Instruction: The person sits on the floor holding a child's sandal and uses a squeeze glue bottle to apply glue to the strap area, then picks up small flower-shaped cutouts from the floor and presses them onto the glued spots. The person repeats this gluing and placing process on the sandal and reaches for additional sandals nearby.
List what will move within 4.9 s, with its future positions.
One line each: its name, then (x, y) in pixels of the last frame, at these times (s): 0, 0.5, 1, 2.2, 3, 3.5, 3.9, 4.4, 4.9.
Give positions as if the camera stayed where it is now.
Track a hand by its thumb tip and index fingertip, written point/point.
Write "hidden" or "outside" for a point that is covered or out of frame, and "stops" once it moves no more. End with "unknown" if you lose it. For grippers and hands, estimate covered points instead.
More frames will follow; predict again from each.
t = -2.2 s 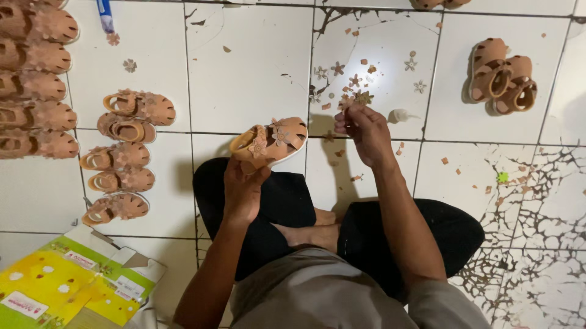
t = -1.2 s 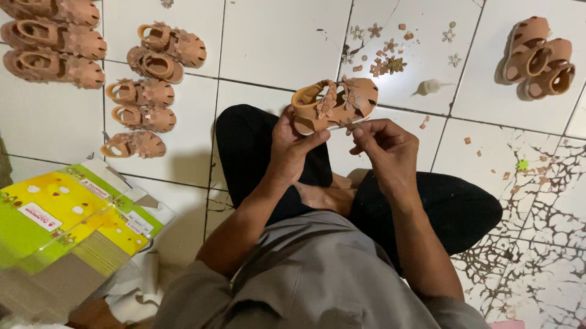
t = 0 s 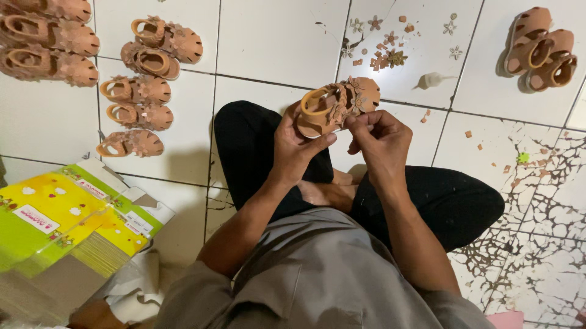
tan child's sandal with flowers: (338, 106) (338, 124) (343, 137) (345, 140) (339, 148) (342, 142) (247, 93) (174, 48) (180, 1)
small tan flower cutout: (341, 113) (345, 139) (338, 158) (344, 147) hidden hidden hidden hidden hidden
left hand: (333, 135)/(315, 102) (320, 130)/(316, 100) (330, 127)/(335, 103) (339, 119)/(342, 110) (335, 117)/(344, 120) (321, 117)/(331, 118) (224, 121)/(220, 107) (161, 65)/(155, 62) (230, 38)/(215, 33)
right hand: (352, 119)/(355, 126) (391, 123)/(392, 122) (343, 155)/(342, 149) (367, 147)/(368, 138) (346, 155)/(351, 146) (377, 143)/(382, 139) (361, 145)/(366, 136) (344, 151)/(349, 135) (343, 159)/(344, 145)

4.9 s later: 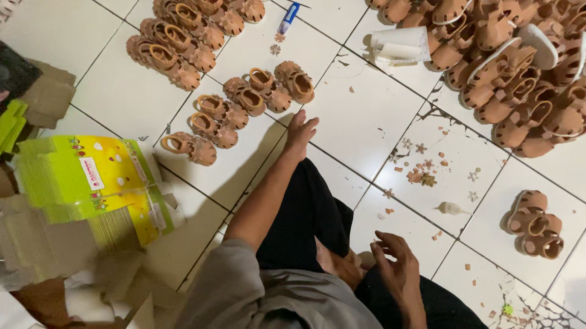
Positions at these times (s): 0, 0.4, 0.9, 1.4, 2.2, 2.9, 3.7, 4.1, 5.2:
tan child's sandal: (527, 213) (527, 213) (527, 213) (517, 228) (385, 249) (384, 232) (400, 247) (399, 249) (374, 222)
left hand: (322, 113)/(307, 103) (339, 104)/(327, 94) (383, 186)/(382, 178) (382, 213)/(381, 205) (425, 250)/(413, 242) (429, 228)/(414, 212) (448, 251)/(431, 228) (443, 251)/(430, 230) (397, 192)/(420, 211)
right hand: (374, 245)/(378, 234) (373, 249)/(376, 237) (504, 249)/(517, 245) (539, 240)/(542, 245) (427, 280)/(441, 269) (426, 287)/(443, 288) (429, 267)/(448, 277) (438, 275)/(447, 266) (449, 222)/(471, 224)

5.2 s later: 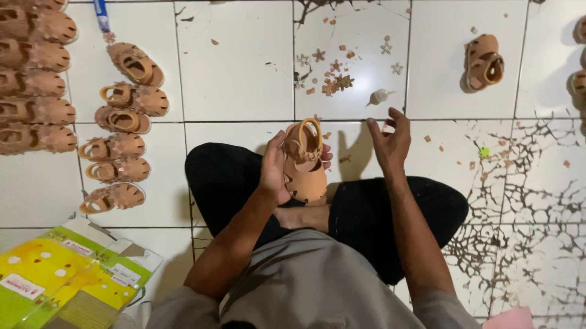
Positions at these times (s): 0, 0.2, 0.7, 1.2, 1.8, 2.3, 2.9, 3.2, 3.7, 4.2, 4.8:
tan child's sandal: (306, 162) (300, 145) (291, 128) (291, 145) (297, 139) (298, 140) stops
white squeeze glue bottle: (379, 97) (381, 96) (377, 131) (350, 167) (360, 192) (357, 192) (356, 194) stops
left hand: (281, 131)/(317, 133) (275, 115)/(312, 115) (258, 110)/(299, 105) (262, 126)/(303, 122) (266, 125)/(294, 118) (268, 126)/(297, 121) stops
right hand: (369, 118)/(392, 106) (366, 97)/(388, 85) (373, 132)/(370, 130) (343, 181)/(340, 168) (351, 193)/(361, 189) stops

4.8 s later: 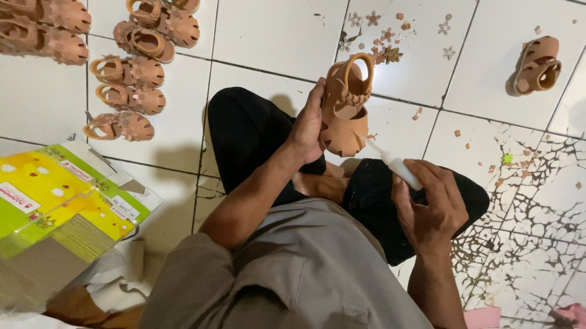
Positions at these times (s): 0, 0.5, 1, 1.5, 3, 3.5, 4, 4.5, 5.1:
tan child's sandal: (346, 107) (346, 107) (345, 108) (346, 108) (317, 86) (310, 81) (314, 84) (323, 93) (342, 97)
white squeeze glue bottle: (401, 170) (401, 170) (401, 172) (402, 170) (425, 84) stops
small tan flower cutout: (393, 55) (393, 55) (393, 55) (393, 55) (393, 55) (393, 50) (392, 70) (404, 82) (359, 137)
left hand: (320, 84)/(348, 85) (319, 85)/(348, 86) (318, 86)/(344, 87) (320, 85)/(352, 91) (294, 61)/(330, 66) (289, 57)/(320, 59) (291, 61)/(325, 65) (298, 67)/(337, 74) (313, 74)/(345, 74)
right hand: (400, 170)/(413, 162) (400, 168)/(413, 163) (400, 170)/(413, 164) (401, 167)/(416, 163) (426, 83)/(439, 80) (389, 52)/(398, 44) (401, 65)/(396, 61) (420, 79)/(419, 72) (366, 141)/(366, 139)

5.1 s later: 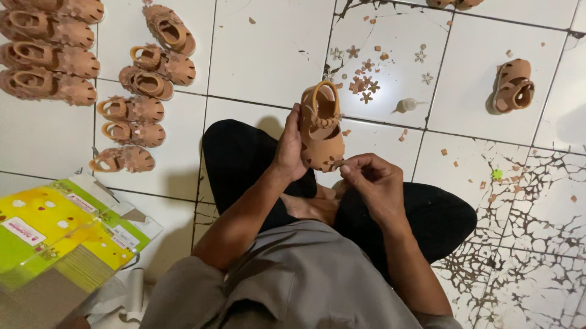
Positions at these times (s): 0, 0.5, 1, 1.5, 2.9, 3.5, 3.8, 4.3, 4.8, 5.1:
tan child's sandal: (322, 127) (323, 133) (323, 134) (325, 140) (337, 177) (337, 173) (332, 166) (320, 135) (331, 145) (333, 155)
white squeeze glue bottle: (407, 105) (407, 105) (407, 105) (407, 105) (407, 105) (407, 105) (407, 105) (410, 106) (403, 156) (397, 180)
small tan flower cutout: (340, 164) (333, 155) (330, 154) (328, 158) (330, 193) (329, 190) (325, 181) (325, 151) hidden hidden
left hand: (294, 108)/(324, 106) (295, 114)/(323, 112) (295, 116)/(320, 112) (302, 118)/(336, 126) (335, 143)/(352, 161) (334, 139)/(350, 160) (323, 134)/(343, 148) (302, 113)/(328, 117) (319, 133)/(317, 122) (324, 142)/(325, 130)
right hand: (345, 168)/(345, 166) (337, 162)/(340, 164) (337, 160)/(340, 163) (360, 162)/(359, 168) (340, 203)/(338, 198) (336, 197)/(333, 196) (344, 193)/(342, 178) (402, 97)/(419, 95) (405, 159)/(403, 150) (396, 183)/(407, 174)

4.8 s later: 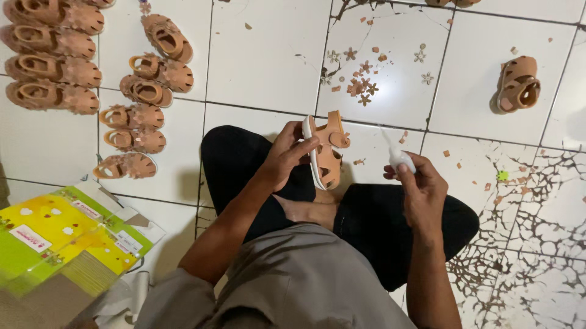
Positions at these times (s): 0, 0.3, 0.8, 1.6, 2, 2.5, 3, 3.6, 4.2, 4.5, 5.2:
tan child's sandal: (325, 151) (327, 162) (325, 166) (327, 168) (327, 167) (329, 168) (328, 168) (308, 153) (306, 141) (301, 143) (315, 157)
white squeeze glue bottle: (400, 160) (389, 188) (382, 188) (382, 191) (385, 190) (387, 190) (386, 191) (411, 111) (403, 98) stops
small tan flower cutout: (364, 100) (364, 100) (364, 100) (364, 100) (364, 100) (364, 100) (364, 100) (364, 100) (364, 100) (367, 97) (371, 137)
left hand: (312, 140)/(311, 128) (316, 149)/(319, 136) (313, 152)/(318, 137) (316, 154)/(320, 141) (314, 153)/(320, 139) (317, 154)/(321, 142) (317, 154)/(320, 142) (294, 138)/(296, 127) (292, 127)/(298, 118) (287, 129)/(294, 120) (298, 144)/(305, 132)
right hand: (400, 165)/(398, 155) (389, 191)/(399, 182) (382, 191)/(392, 182) (381, 192)/(391, 185) (383, 192)/(394, 185) (384, 191)/(395, 184) (384, 192)/(394, 185) (406, 111)/(415, 111) (376, 108)/(382, 102) (365, 97)/(365, 93) (379, 138)/(378, 134)

